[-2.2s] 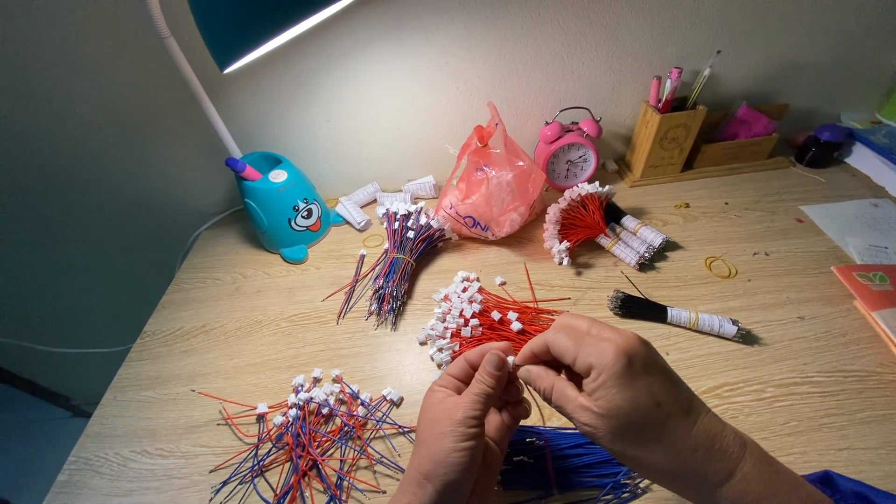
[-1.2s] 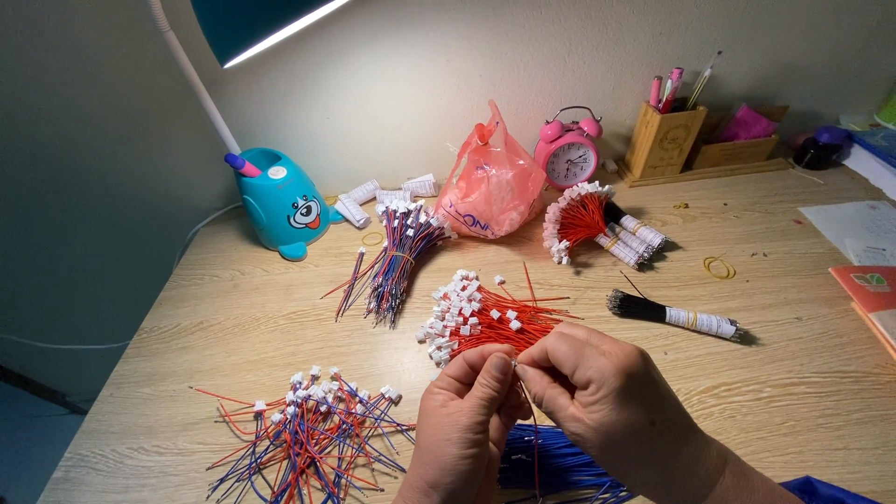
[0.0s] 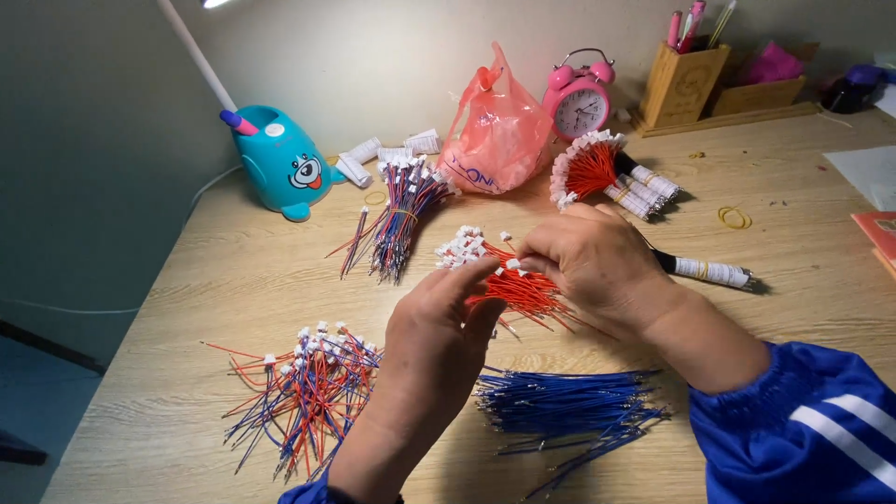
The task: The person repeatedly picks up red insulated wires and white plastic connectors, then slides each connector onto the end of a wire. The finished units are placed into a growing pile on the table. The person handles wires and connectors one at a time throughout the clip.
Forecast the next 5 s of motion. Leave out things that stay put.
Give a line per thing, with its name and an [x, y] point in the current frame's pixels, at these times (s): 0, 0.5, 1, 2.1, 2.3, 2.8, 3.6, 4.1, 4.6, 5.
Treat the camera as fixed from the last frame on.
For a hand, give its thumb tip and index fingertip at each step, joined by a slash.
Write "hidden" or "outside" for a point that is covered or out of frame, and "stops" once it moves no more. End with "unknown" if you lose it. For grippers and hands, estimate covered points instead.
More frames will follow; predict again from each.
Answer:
red wire with white connector: [521, 269] [529, 302] [570, 300] [572, 277] [572, 272] [531, 319] [563, 355] [564, 360] [553, 369] [550, 370]
left hand: [499, 304]/[499, 262] [521, 304]/[523, 299] [526, 311]/[515, 264] [502, 306]/[506, 289] [507, 306]/[515, 293] [504, 307]/[508, 293] [494, 301]/[500, 294] [497, 312]/[505, 301] stops
right hand: [518, 262]/[525, 261] [536, 303]/[538, 308] [600, 303]/[596, 309] [546, 448]/[551, 451] [583, 355]/[583, 349] [532, 296]/[533, 304] [528, 301]/[534, 315] [537, 308]/[542, 317] [535, 315]/[540, 321] [543, 316]/[543, 321]

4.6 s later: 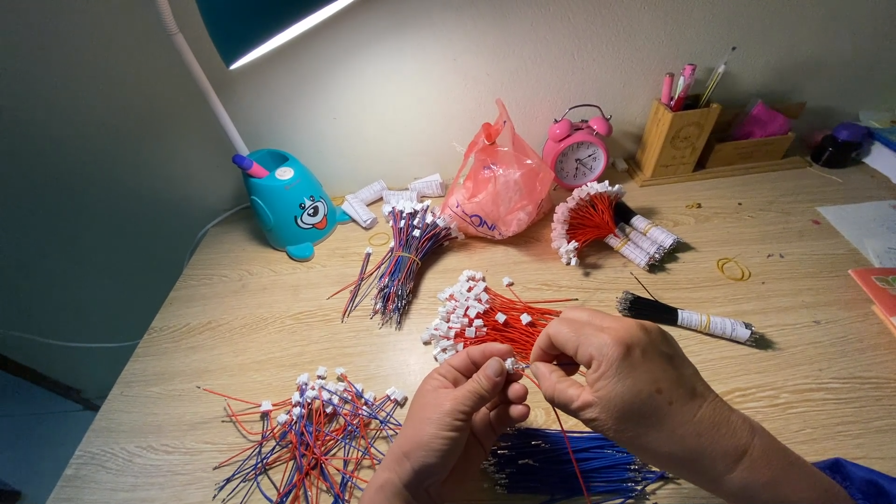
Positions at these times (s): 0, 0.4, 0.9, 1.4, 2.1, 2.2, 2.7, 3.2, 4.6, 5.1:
red wire with white connector: [560, 423] [557, 424] [551, 430] [470, 358] hidden hidden hidden hidden hidden hidden
blue wire: [531, 365] [532, 365] [530, 370] [502, 363] [390, 374] stops
red wire with white connector: hidden hidden hidden hidden hidden hidden hidden [569, 397] [526, 386] [532, 389]
blue wire: hidden hidden hidden hidden hidden [542, 403] [609, 303] [564, 347] [536, 385] [538, 387]
left hand: [502, 365]/[510, 353] [504, 364]/[512, 353] [514, 368]/[521, 360] [439, 347]/[442, 334] [363, 321]/[359, 307] [439, 304]/[439, 295] [509, 316]/[512, 321] [506, 370]/[505, 370] [507, 378]/[515, 369] [514, 384]/[517, 372]
right hand: [542, 367]/[547, 373] [551, 370]/[551, 375] [528, 370]/[554, 381] [552, 379]/[553, 354] [577, 431]/[570, 434] [589, 417]/[580, 421] [625, 308]/[599, 294] [574, 354]/[572, 365] [549, 386]/[565, 407] [551, 391]/[567, 406]

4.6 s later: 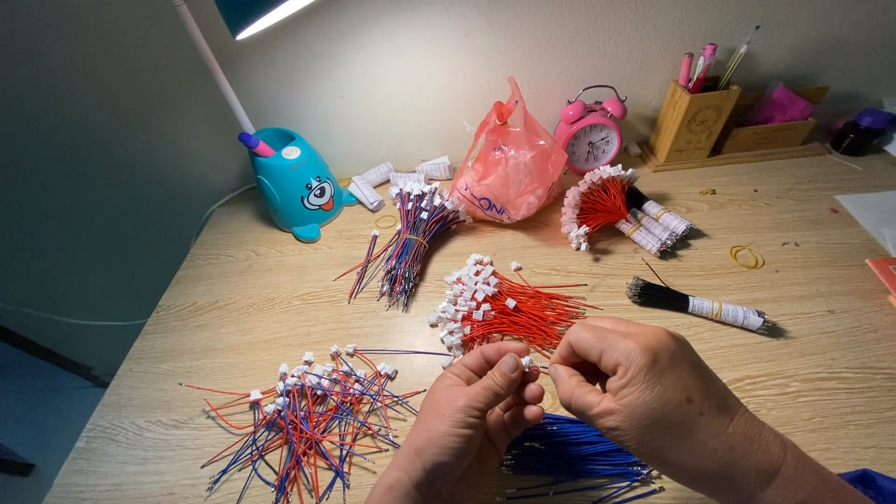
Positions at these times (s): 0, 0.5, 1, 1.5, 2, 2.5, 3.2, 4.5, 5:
red wire with white connector: [536, 368] [542, 371] [538, 364] [531, 358] [529, 358] [519, 347] [523, 344] hidden hidden
blue wire: [547, 367] [549, 369] [546, 362] [538, 355] [534, 356] [525, 345] [527, 343] hidden hidden
left hand: [517, 360]/[525, 351] [524, 366]/[527, 354] [524, 363]/[527, 351] [514, 352]/[524, 344] [513, 352]/[523, 344] [507, 343]/[515, 333] [511, 341]/[520, 330] [324, 330]/[325, 324] [301, 452]/[256, 439]
right hand: [560, 368]/[576, 389] [562, 373]/[578, 388] [556, 370]/[564, 381] [544, 359]/[552, 367] [544, 359]/[552, 369] [527, 363]/[524, 363] [530, 355]/[527, 362] [432, 399]/[435, 396] [404, 443]/[401, 431]

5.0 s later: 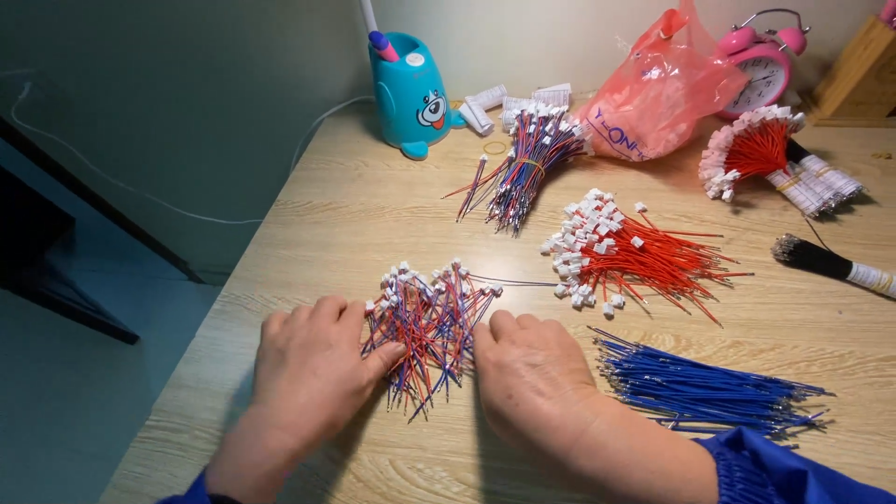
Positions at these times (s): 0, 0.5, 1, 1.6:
blue wire: [514, 281] [514, 281] [525, 292] [545, 311]
loose pile of red and blue wires with connectors: [424, 330] [429, 308] [432, 309] [410, 332]
left hand: [403, 348]/[360, 330] [458, 316]/[385, 312] [490, 345]/[380, 312] [392, 321]/[377, 348]
right hand: [495, 360]/[489, 351] [464, 356]/[462, 345] [471, 264]/[485, 265] [472, 215]/[475, 211]

